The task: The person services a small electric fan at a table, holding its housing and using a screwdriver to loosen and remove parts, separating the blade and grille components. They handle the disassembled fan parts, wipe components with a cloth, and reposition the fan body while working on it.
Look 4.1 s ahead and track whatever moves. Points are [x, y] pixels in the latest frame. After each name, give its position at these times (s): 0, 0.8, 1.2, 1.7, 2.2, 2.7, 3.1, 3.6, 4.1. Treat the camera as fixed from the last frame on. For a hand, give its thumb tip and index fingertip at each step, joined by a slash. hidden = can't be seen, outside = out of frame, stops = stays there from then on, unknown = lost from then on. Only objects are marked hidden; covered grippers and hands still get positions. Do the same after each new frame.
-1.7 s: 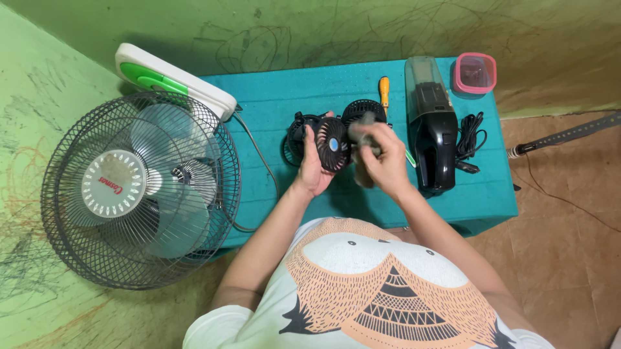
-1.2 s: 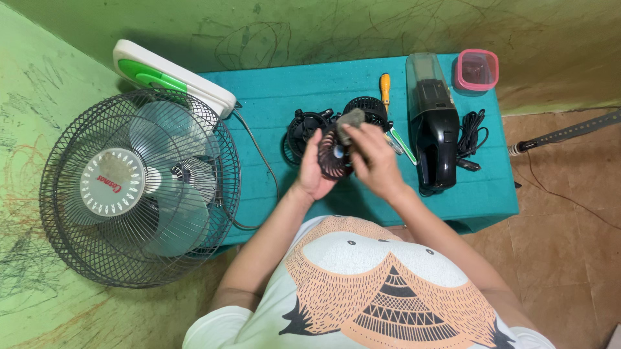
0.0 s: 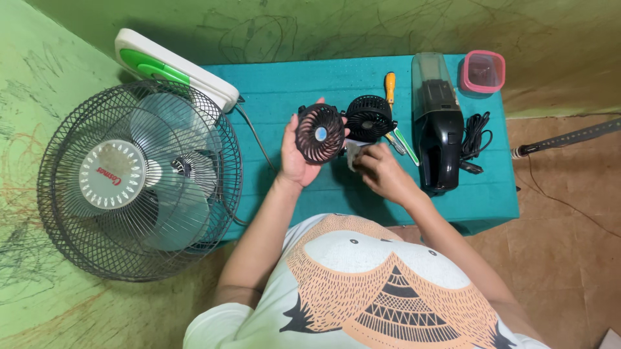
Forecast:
round black fan grille with blue center: [320, 134] [331, 145] [319, 151] [314, 144] [326, 138] [322, 143] stops
gray cleaning cloth: [357, 154] [382, 169] stops
left hand: [292, 115]/[324, 100] [313, 155]/[313, 138] [302, 153]/[301, 143] [297, 143]/[293, 132] [297, 136]/[300, 124] [299, 146]/[303, 131] [301, 145]/[300, 129] [304, 146]/[300, 129] [297, 146]/[301, 132]
right hand: [364, 177]/[355, 163] [355, 157]/[355, 149] [347, 162]/[342, 153] [336, 155]/[337, 145] [348, 145]/[348, 140] [345, 147]/[346, 137] [344, 147]/[348, 140] [324, 170]/[333, 125] [321, 170]/[328, 124]

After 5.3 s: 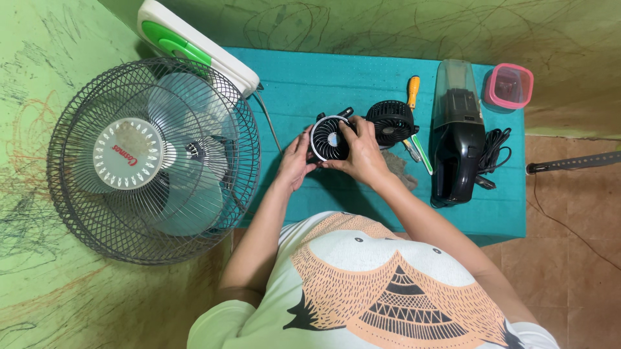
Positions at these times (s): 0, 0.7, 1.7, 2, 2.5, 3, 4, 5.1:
left hand: [305, 135]/[313, 128] [322, 140]/[313, 126] [323, 146]/[310, 121] [322, 141]/[311, 117] [321, 140]/[311, 118] [325, 138]/[323, 136] [319, 126]/[317, 133] [310, 133]/[324, 132]
right hand: [326, 168]/[342, 123] [356, 138]/[348, 118] [349, 144]/[349, 125] [351, 141]/[350, 124] [353, 140]/[351, 124] [343, 140]/[349, 132] [344, 118]/[337, 124] [330, 163]/[340, 114]

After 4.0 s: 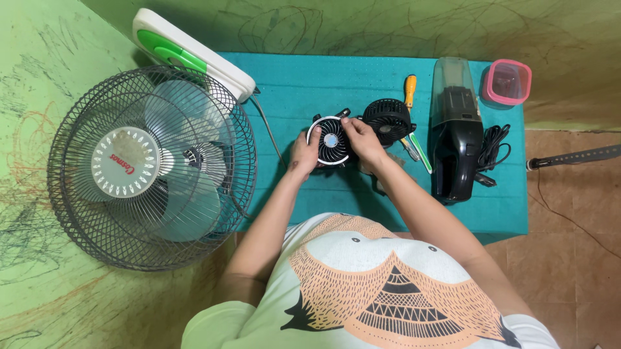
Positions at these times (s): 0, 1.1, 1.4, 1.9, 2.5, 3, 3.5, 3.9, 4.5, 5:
round black fan grille with blue center: [331, 141] [336, 142] [342, 148] [350, 159] [347, 161] [344, 159] stops
black twin-head fan body: [359, 128] [363, 131] [363, 134] [370, 141] stops
left hand: [318, 127]/[316, 134] [309, 134]/[324, 133] [319, 141]/[321, 136] [342, 160]/[335, 135] [332, 157]/[331, 134] [331, 157]/[330, 135] [330, 156]/[329, 136] stops
right hand: [343, 119]/[336, 125] [330, 164]/[339, 115] [335, 172]/[341, 120] [345, 186]/[355, 131] [342, 187]/[356, 133] [338, 186]/[351, 131] stops

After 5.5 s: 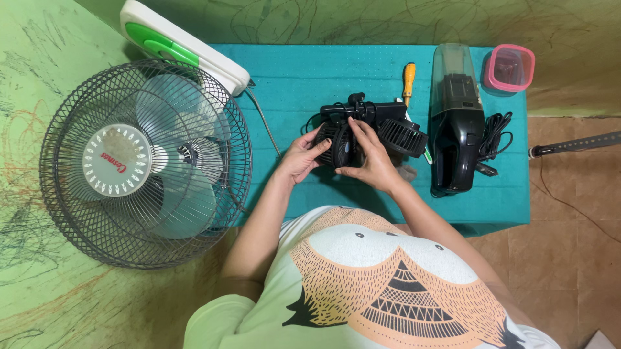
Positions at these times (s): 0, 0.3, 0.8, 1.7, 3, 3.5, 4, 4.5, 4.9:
round black fan grille with blue center: [342, 146] [340, 146] [340, 145] [347, 145] [328, 155] [325, 159] [322, 159] [330, 152] [343, 133]
black twin-head fan body: [368, 129] [368, 128] [368, 128] [371, 132] [352, 151] [351, 155] [350, 154] [357, 148] [370, 132]
left hand: [328, 141]/[329, 125] [327, 141]/[330, 125] [328, 143]/[329, 125] [343, 150]/[325, 126] [323, 161]/[318, 129] [317, 165]/[323, 131] [315, 164]/[324, 132] [322, 154]/[315, 129] [334, 134]/[323, 122]
right hand: [337, 175]/[349, 117] [337, 175]/[347, 117] [336, 175]/[346, 117] [336, 171]/[347, 117] [345, 149]/[343, 131] [346, 165]/[342, 131] [331, 167]/[340, 136] [343, 152]/[345, 123] [353, 137]/[358, 106]

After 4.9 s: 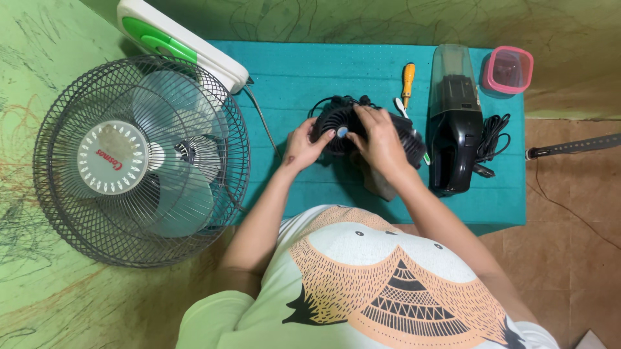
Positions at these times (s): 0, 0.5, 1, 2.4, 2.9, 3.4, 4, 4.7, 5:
round black fan grille with blue center: [342, 132] [333, 128] [329, 131] [326, 132] [323, 133] [319, 127] [316, 128] [323, 137] [323, 136]
black twin-head fan body: [369, 132] [364, 125] [362, 126] [364, 126] [363, 127] [361, 129] [356, 130] [353, 121] [353, 119]
left hand: [332, 133]/[322, 121] [321, 130]/[327, 135] [319, 133]/[324, 138] [320, 134]/[320, 123] [354, 149]/[326, 128] [342, 138]/[319, 123] [334, 137]/[312, 126] [305, 122]/[316, 123] [310, 124]/[315, 125]
right hand: [351, 137]/[357, 106] [366, 133]/[351, 137] [339, 143]/[350, 131] [356, 134]/[356, 123] [361, 151]/[351, 128] [356, 147]/[355, 125] [343, 144]/[338, 145] [344, 134]/[340, 123] [348, 137]/[345, 129]

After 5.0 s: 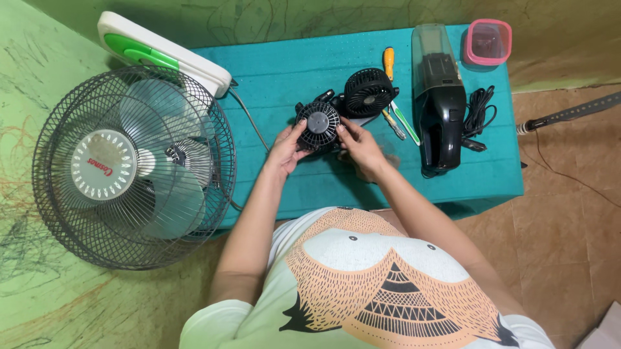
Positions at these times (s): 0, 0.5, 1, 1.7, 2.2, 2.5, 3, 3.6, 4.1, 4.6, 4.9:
round black fan grille with blue center: [316, 132] [318, 136] [311, 128] [297, 132] [304, 130] [307, 128] [320, 119] [324, 120] [329, 119] [337, 121] [338, 122]
black twin-head fan body: [343, 111] [342, 112] [332, 104] [321, 107] [323, 102] [326, 100] [330, 89] [329, 89] [327, 88] [330, 90] [332, 91]
gray cleaning cloth: [375, 167] [375, 167] [390, 140] [405, 138] stops
left hand: [302, 121]/[308, 122] [301, 132]/[307, 127] [293, 131]/[306, 122] [280, 136]/[284, 128] [288, 137]/[292, 127] [291, 129]/[296, 124] [311, 124]/[311, 124] [314, 123]/[319, 122] [322, 124]/[327, 123] [334, 128]/[338, 129] [336, 130]/[338, 131]
right hand: [340, 129]/[338, 122] [359, 136]/[360, 128] [381, 153]/[382, 138] [343, 167]/[341, 162] [370, 141]/[368, 137] [374, 144]/[371, 139] [368, 146]/[366, 142] [362, 151]/[361, 147] [358, 144]/[358, 142] stops

